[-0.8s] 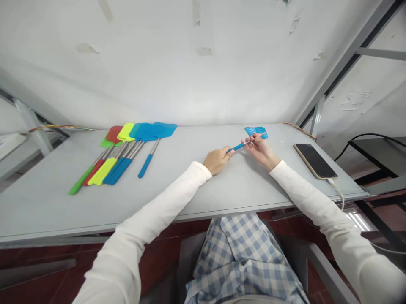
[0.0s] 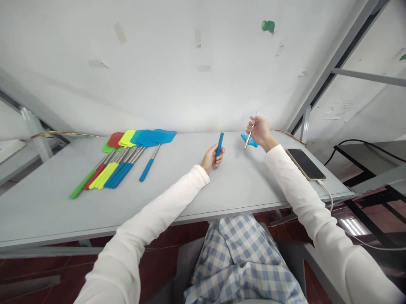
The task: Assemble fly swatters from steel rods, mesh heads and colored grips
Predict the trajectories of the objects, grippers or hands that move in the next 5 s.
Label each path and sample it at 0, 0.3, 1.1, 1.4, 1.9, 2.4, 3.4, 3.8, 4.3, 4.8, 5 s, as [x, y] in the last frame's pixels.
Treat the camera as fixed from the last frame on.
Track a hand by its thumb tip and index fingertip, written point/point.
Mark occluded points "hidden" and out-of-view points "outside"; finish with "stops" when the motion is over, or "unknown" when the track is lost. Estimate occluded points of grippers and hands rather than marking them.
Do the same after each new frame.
steel rod: [251, 131] [233, 152] [226, 143] [214, 145] [199, 138] stops
blue grip: [219, 144] [212, 145] [255, 145] [261, 152] [259, 146] hidden hidden [265, 148] stops
blue mesh swatter head: [164, 137] [164, 137] [164, 137] [164, 137] [164, 137] [173, 138] [233, 147] [228, 141] [241, 156] [234, 148] [232, 144]
steel rod: [155, 152] [155, 152] [155, 152] [155, 152] [155, 152] [160, 154] [206, 146] [202, 146] [211, 148] [204, 146] [204, 147]
blue grip: [147, 170] [147, 170] [147, 170] [147, 170] [147, 170] [149, 175] [183, 144] [178, 148] [189, 142] [182, 144] [180, 147]
left hand: [220, 143]/[223, 153] [213, 145]/[218, 144] [225, 157]/[228, 161] [215, 155]/[217, 158] [187, 142]/[189, 140] [167, 147]/[162, 145] [212, 148]/[215, 148] [208, 146]/[212, 146] [212, 151]/[220, 151] [207, 149]/[214, 150] [209, 148]/[214, 149]
right hand: [254, 117]/[253, 119] [227, 147]/[226, 141] [255, 133]/[253, 133] [256, 146]/[258, 142] [260, 148]/[259, 143] [260, 146]/[261, 142] [246, 145]/[243, 146] [244, 151]/[234, 150] [254, 135]/[240, 133] [245, 151]/[237, 149] [246, 156]/[233, 158]

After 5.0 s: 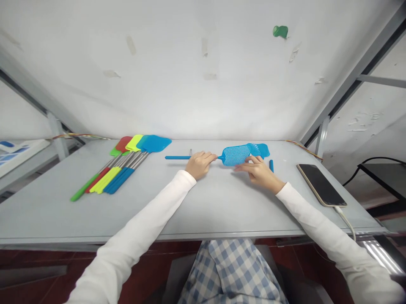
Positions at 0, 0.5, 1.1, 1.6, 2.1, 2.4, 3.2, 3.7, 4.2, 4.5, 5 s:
blue mesh swatter head: [236, 155] [241, 165] [238, 155] [233, 154] [245, 165] [238, 159] [239, 157] [235, 154] [239, 156] [240, 159] [238, 154]
blue grip: [178, 158] [181, 154] [178, 157] [174, 157] [186, 159] [177, 155] [178, 159] [173, 161] stops
right hand: [250, 170]/[236, 171] [256, 150]/[240, 153] [250, 159]/[247, 146] [256, 166]/[240, 165] [257, 152]/[242, 150] [248, 161]/[243, 158] [250, 159]/[244, 152] [253, 167]/[239, 164] [257, 149]/[239, 161] [251, 159]/[245, 157] [257, 151]/[252, 149]

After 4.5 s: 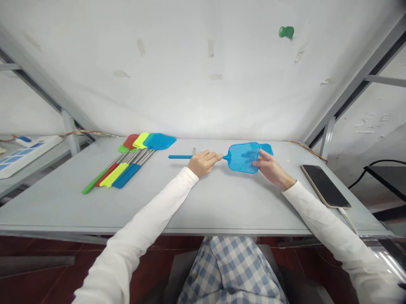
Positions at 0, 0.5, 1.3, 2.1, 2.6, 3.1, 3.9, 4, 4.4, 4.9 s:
blue mesh swatter head: [243, 158] [241, 153] [244, 163] [245, 156] [248, 162] [245, 152] [259, 150] [259, 150] [253, 149] [263, 151]
steel rod: [208, 157] [206, 156] [208, 156] [210, 158] [211, 160] [209, 156] [199, 143] [204, 148] [216, 155] [224, 150]
blue grip: [180, 157] [179, 159] [179, 155] [181, 160] [180, 158] [181, 161] [205, 170] [209, 174] [220, 180] [221, 178]
left hand: [218, 158]/[223, 158] [217, 157]/[220, 155] [215, 157]/[222, 158] [220, 158]/[223, 157] [220, 160]/[225, 160] [223, 157]/[224, 155] [197, 126]/[196, 135] [204, 132]/[202, 141] [217, 152]/[223, 147] [223, 148]/[229, 143]
right hand: [254, 158]/[248, 157] [260, 151]/[255, 148] [250, 160]/[243, 158] [251, 159]/[244, 157] [253, 153]/[242, 168] [254, 158]/[248, 162] [257, 143]/[250, 142] [256, 144]/[249, 143] [250, 142]/[244, 140] [221, 161]/[224, 163]

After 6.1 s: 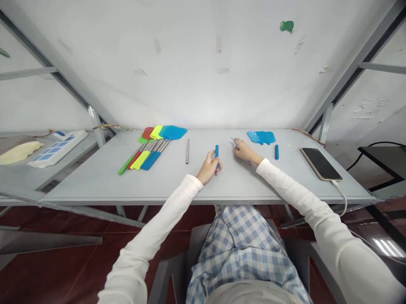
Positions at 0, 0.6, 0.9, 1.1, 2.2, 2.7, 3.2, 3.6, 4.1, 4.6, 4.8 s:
steel rod: [241, 151] [246, 159] [239, 153] [229, 153] [190, 147] stops
blue grip: [217, 157] [240, 142] [264, 145] [264, 144] [276, 151] stops
blue mesh swatter head: [175, 133] [175, 133] [175, 133] [175, 133] [175, 133] [175, 133] [216, 130] [253, 128] [261, 136] stops
steel rod: [164, 147] [164, 147] [164, 147] [164, 147] [164, 147] [164, 147] [194, 142] [220, 138] [234, 145] stops
blue grip: [154, 160] [154, 160] [154, 160] [154, 160] [154, 160] [164, 157] [178, 152] [189, 148] [214, 151] [210, 150] [210, 149]
left hand: [219, 158]/[218, 152] [239, 149]/[235, 137] [244, 154]/[244, 155] [235, 150]/[234, 152] [191, 152]/[189, 144] [165, 149]/[157, 145] unknown
right hand: [236, 150]/[232, 140] [241, 134]/[241, 139] [258, 139]/[260, 135] [260, 146]/[259, 143] [275, 147]/[275, 143] [274, 142]/[276, 140] [271, 140]/[270, 140] [275, 130]/[259, 137] [265, 134]/[263, 136] stops

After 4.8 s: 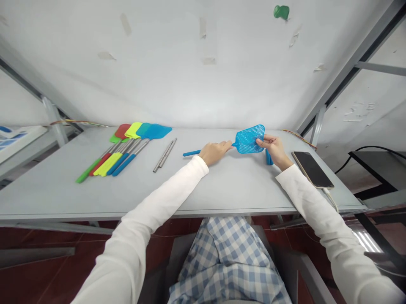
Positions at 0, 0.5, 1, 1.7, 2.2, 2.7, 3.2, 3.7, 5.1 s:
blue mesh swatter head: [250, 139] [283, 122] [259, 129] [267, 132] [269, 138] stops
steel rod: [218, 149] [208, 146] [211, 137] [197, 125] [211, 143] [218, 139] [249, 136] [257, 142] [233, 162]
blue grip: [192, 153] [182, 154] [188, 151] [206, 152] [219, 168] [224, 166] [229, 145] [237, 152] [225, 148]
left hand: [232, 149]/[227, 149] [221, 144]/[218, 145] [225, 130]/[217, 141] [193, 103]/[203, 119] [213, 141]/[217, 132] [222, 138]/[219, 125] [225, 151]/[228, 147] [235, 160]/[233, 161] [226, 155]/[230, 149]
right hand: [255, 141]/[255, 141] [290, 126]/[288, 130] [266, 121]/[261, 121] [267, 122]/[264, 125] [267, 133]/[264, 131] [220, 147]/[221, 152] [249, 131]/[248, 135] [257, 129]/[261, 141] [229, 138]/[226, 142]

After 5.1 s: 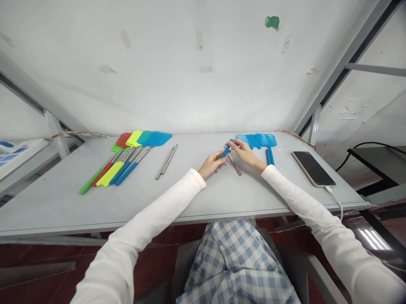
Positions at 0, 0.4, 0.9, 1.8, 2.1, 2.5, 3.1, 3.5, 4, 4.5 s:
steel rod: [235, 165] [227, 162] [198, 153] [171, 156] [173, 159] stops
blue grip: [226, 151] [250, 153] [257, 150] [260, 153] hidden hidden hidden hidden hidden [267, 157]
blue mesh swatter head: [159, 139] [159, 139] [159, 139] [159, 139] [159, 139] [157, 139] [205, 113] [252, 133] [254, 134] [261, 132]
steel rod with blue grip: [134, 165] [134, 165] [134, 165] [134, 165] [134, 165] [133, 164] [169, 146] [214, 154] [231, 161] [235, 163]
left hand: [227, 158]/[230, 152] [234, 170]/[238, 170] [200, 158]/[202, 154] [175, 159]/[170, 153] [173, 159]/[169, 153] [148, 156]/[141, 151] [175, 144]/[174, 141] [222, 153]/[224, 145] [244, 146]/[241, 154] [244, 153]/[241, 159]
right hand: [229, 141]/[226, 146] [247, 141]/[247, 137] [258, 150]/[255, 147] [261, 149]/[258, 148] [260, 149]/[258, 149] [260, 148]/[258, 148] [250, 142]/[248, 140] [260, 133]/[258, 137] [261, 131]/[260, 139] [271, 126]/[268, 136]

